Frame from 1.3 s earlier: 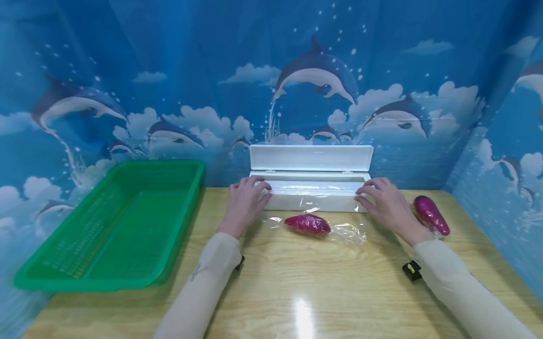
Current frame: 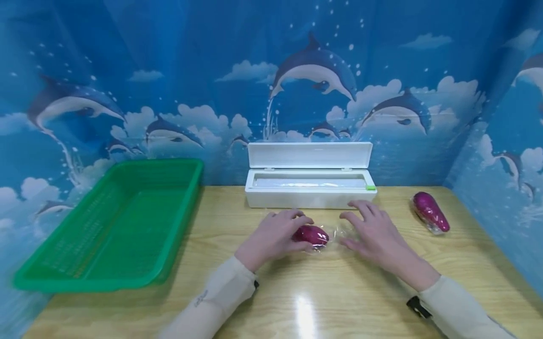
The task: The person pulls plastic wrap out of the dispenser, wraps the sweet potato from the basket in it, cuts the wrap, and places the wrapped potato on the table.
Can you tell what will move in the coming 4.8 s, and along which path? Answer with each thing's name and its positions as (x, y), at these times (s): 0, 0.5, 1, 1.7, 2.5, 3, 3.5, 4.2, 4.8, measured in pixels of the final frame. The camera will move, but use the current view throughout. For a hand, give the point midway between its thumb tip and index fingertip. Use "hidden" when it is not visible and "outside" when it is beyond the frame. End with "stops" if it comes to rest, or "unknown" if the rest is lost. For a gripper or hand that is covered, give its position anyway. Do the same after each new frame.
purple sweet potato: (310, 235) (307, 229) (307, 234) (300, 238) (301, 231) (302, 235) (303, 235) (312, 226) (370, 218)
clear plastic wrap sheet: (319, 236) (322, 229) (309, 232) (294, 237) (301, 231) (302, 235) (303, 235) (312, 226) (370, 218)
left hand: (309, 234) (310, 230) (307, 232) (283, 226) (296, 227) (297, 236) (298, 236) (305, 217) (276, 197)
right hand: (340, 231) (351, 232) (314, 227) (305, 236) (303, 230) (306, 231) (305, 237) (312, 227) (371, 221)

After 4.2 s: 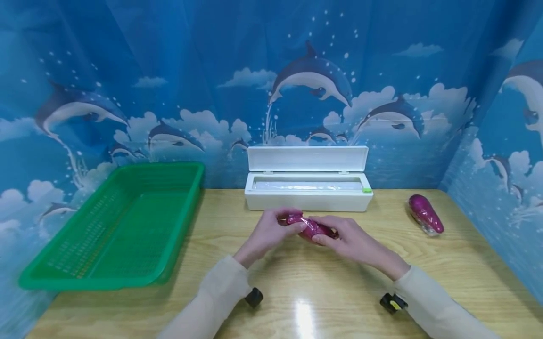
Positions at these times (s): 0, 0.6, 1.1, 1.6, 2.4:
purple sweet potato: (310, 228) (366, 220) (408, 208) (398, 207) (395, 205)
clear plastic wrap sheet: (310, 228) (366, 220) (408, 208) (398, 207) (395, 205)
left hand: (303, 218) (275, 200) stops
right hand: (309, 228) (368, 223) (408, 213) (397, 209) (394, 208)

